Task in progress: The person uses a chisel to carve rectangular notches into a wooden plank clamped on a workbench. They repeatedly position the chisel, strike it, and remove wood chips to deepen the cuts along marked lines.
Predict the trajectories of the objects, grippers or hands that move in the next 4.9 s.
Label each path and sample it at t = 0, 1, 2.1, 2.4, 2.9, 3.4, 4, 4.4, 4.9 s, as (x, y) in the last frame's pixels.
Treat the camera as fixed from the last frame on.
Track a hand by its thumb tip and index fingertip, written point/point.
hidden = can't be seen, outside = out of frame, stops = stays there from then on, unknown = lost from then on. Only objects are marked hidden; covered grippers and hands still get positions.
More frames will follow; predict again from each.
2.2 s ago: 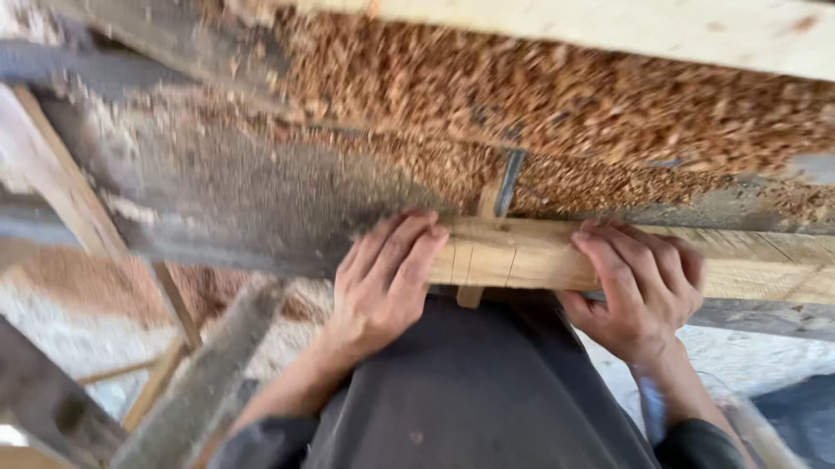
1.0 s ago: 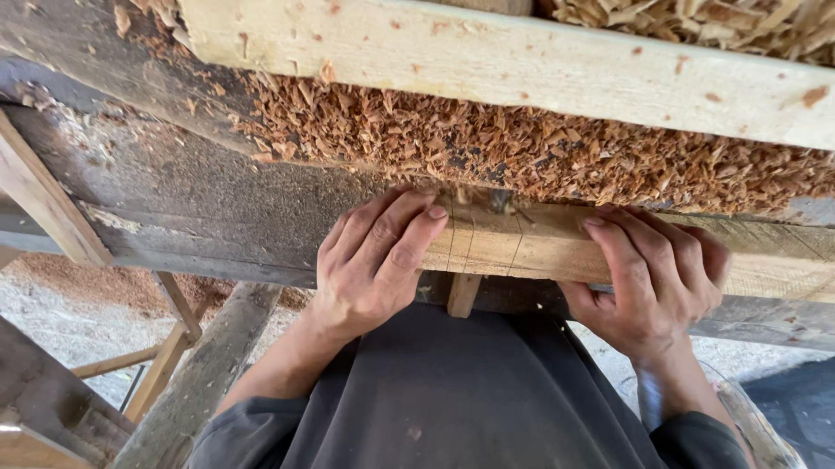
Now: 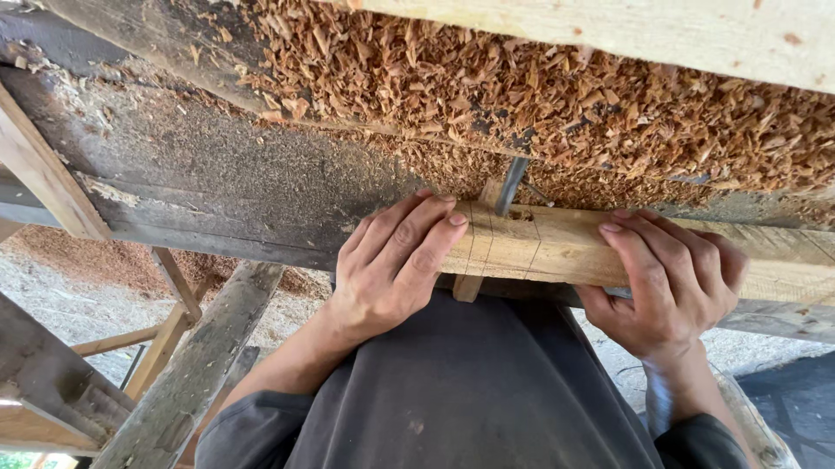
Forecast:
long wooden plank with pencil marks and slots: (571, 248) (575, 242) (563, 241) (563, 240) (565, 236) (565, 257) (590, 233) (563, 233) (555, 253)
left hand: (439, 228)/(453, 214) (446, 227)/(455, 208) (433, 231)/(446, 213) (438, 225)/(446, 208) (435, 223)/(447, 207) (453, 205)/(459, 189) (471, 169)/(486, 147) (407, 219)/(426, 209) (422, 228)/(445, 215)
right hand: (584, 253)/(610, 230) (593, 254)/(619, 229) (581, 254)/(607, 227) (576, 254)/(606, 226) (584, 255)/(612, 227) (582, 243)/(605, 211) (612, 223)/(636, 197) (584, 246)/(606, 222) (564, 247)/(592, 225)

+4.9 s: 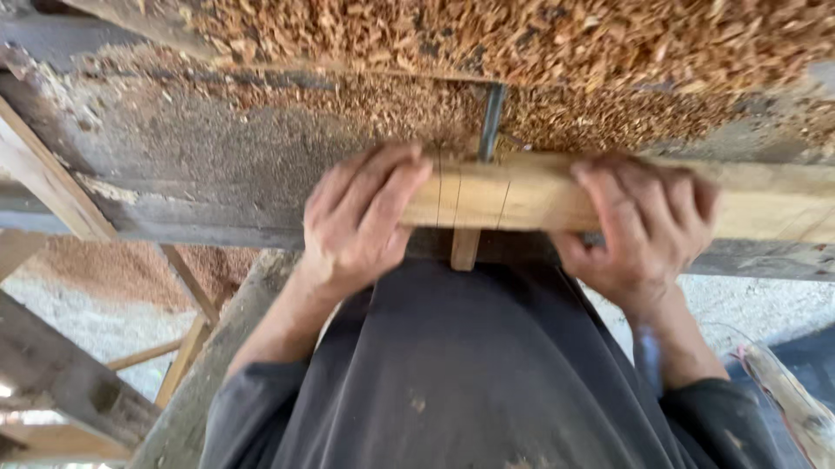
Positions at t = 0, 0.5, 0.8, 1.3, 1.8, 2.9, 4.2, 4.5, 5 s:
long wooden plank with pencil marks and slots: (545, 194) (540, 193) (551, 176) (547, 187) (546, 171) (506, 211) (503, 183) (505, 179) (511, 191)
left hand: (409, 182)/(426, 161) (404, 179)/(417, 152) (397, 175)/(413, 145) (395, 188)/(404, 163) (400, 169)/(406, 142) (392, 268)/(333, 222) (381, 177)/(398, 144) (382, 169)/(398, 136) (393, 178)/(401, 137)
right hand: (559, 193)/(582, 163) (553, 196)/(579, 161) (579, 192)/(600, 158) (566, 187)/(592, 158) (574, 188)/(604, 152) (653, 216)/(677, 195) (560, 198)/(594, 158) (561, 194)/(598, 148) (566, 194)/(612, 156)

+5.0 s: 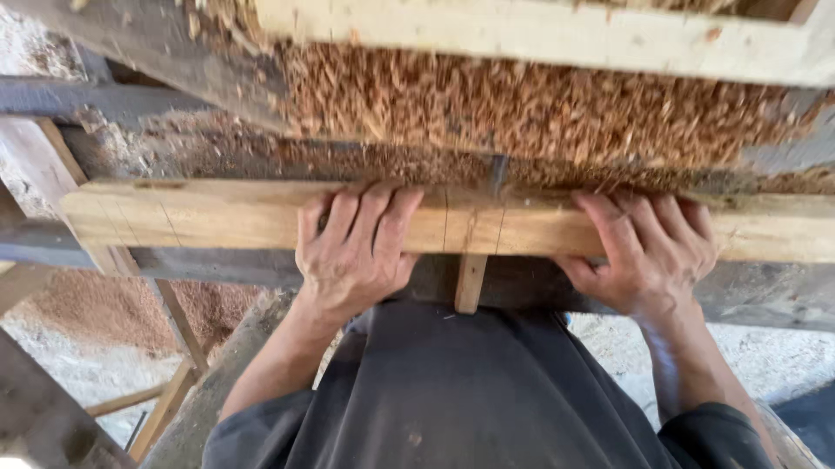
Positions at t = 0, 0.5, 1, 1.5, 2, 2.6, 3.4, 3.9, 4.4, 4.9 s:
long wooden plank with pencil marks and slots: (504, 223) (502, 228) (506, 220) (503, 208) (505, 199) (510, 208) (507, 231) (513, 225) (520, 227) (518, 233)
left hand: (402, 213)/(409, 178) (395, 229)/(406, 199) (404, 211)/(414, 192) (400, 198)/(408, 176) (405, 217)/(410, 178) (403, 211)/(417, 177) (413, 225)/(420, 206) (422, 213)/(424, 194) (419, 208)/(432, 181) (422, 223)/(429, 206)
right hand: (551, 226)/(587, 193) (552, 238)/(579, 201) (558, 239)/(587, 200) (561, 231)/(588, 187) (561, 230)/(592, 178) (561, 229)/(598, 189) (562, 241)/(585, 211) (571, 240)/(594, 207) (570, 243)/(599, 196) (569, 249)/(599, 213)

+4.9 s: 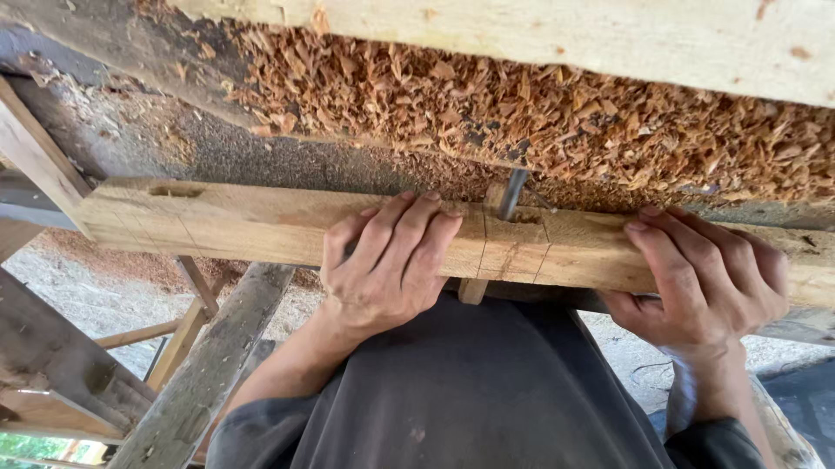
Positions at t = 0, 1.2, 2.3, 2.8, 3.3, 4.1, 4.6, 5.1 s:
long wooden plank with pencil marks and slots: (543, 246) (547, 239) (541, 247) (548, 244) (538, 251) (540, 228) (531, 245) (540, 237)
left hand: (433, 229)/(443, 211) (443, 222)/(452, 192) (436, 233)/(438, 213) (440, 232)/(443, 211) (435, 218)/(445, 192) (405, 215)/(436, 184) (406, 220)/(426, 203) (424, 206)/(436, 180)
right hand: (596, 264)/(638, 228) (605, 254)/(651, 214) (607, 264)/(645, 229) (612, 268)/(646, 235) (598, 255)/(631, 217) (596, 260)/(644, 223) (577, 256)/(627, 225) (597, 255)/(642, 221)

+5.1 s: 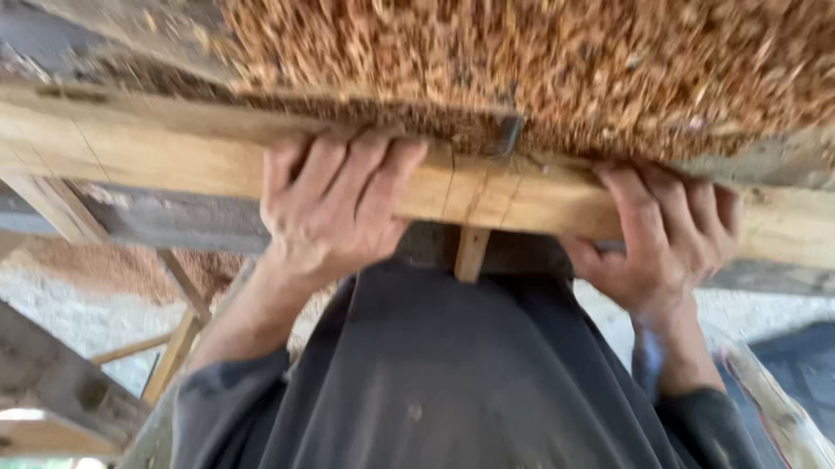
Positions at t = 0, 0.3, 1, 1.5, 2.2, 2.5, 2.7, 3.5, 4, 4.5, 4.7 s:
long wooden plank with pencil marks and slots: (511, 193) (505, 210) (514, 194) (475, 223) (458, 249) (416, 267) (344, 286) (237, 192) (237, 171) (215, 159) (199, 154)
left hand: (396, 164)/(406, 138) (381, 204)/(394, 174) (397, 174)/(410, 145) (387, 242)/(372, 193) (401, 278)/(374, 230) (321, 299)/(293, 231) (218, 307)/(182, 234) (399, 223)/(366, 170) (389, 198)/(376, 157) (370, 187)/(366, 148) (365, 182)/(363, 142)
right hand: (571, 212)/(611, 175) (562, 221)/(599, 192) (573, 219)/(616, 173) (519, 249)/(566, 196) outside outside (789, 280)/(764, 264) (613, 235)/(556, 219) (616, 203)/(561, 207) (623, 197)/(566, 200) (634, 185)/(574, 194)

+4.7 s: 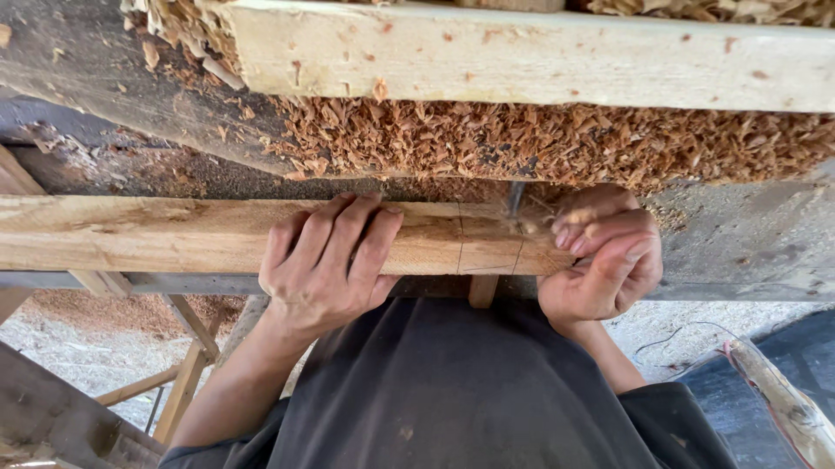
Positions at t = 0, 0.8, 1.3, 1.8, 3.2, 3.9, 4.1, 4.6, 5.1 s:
long wooden plank with pencil marks and slots: (237, 236) (225, 243) (230, 235) (234, 237) (229, 216) (241, 248) (244, 242) (250, 227) (246, 230)
left hand: (390, 243)/(386, 206) (397, 256)/(392, 212) (381, 240)/(388, 201) (390, 234)/(387, 188) (386, 227)/(393, 189) (390, 244)/(401, 209) (388, 241)/(401, 210) (390, 235)/(400, 199) (409, 225)/(415, 191)
right hand: (646, 245)/(587, 244) (643, 251)/(584, 255) (652, 237)/(595, 245) (665, 221)/(614, 229) (668, 221)/(615, 230) (656, 244)/(602, 248) (655, 249)/(606, 257) (675, 230)/(616, 237) (680, 258)/(624, 254)

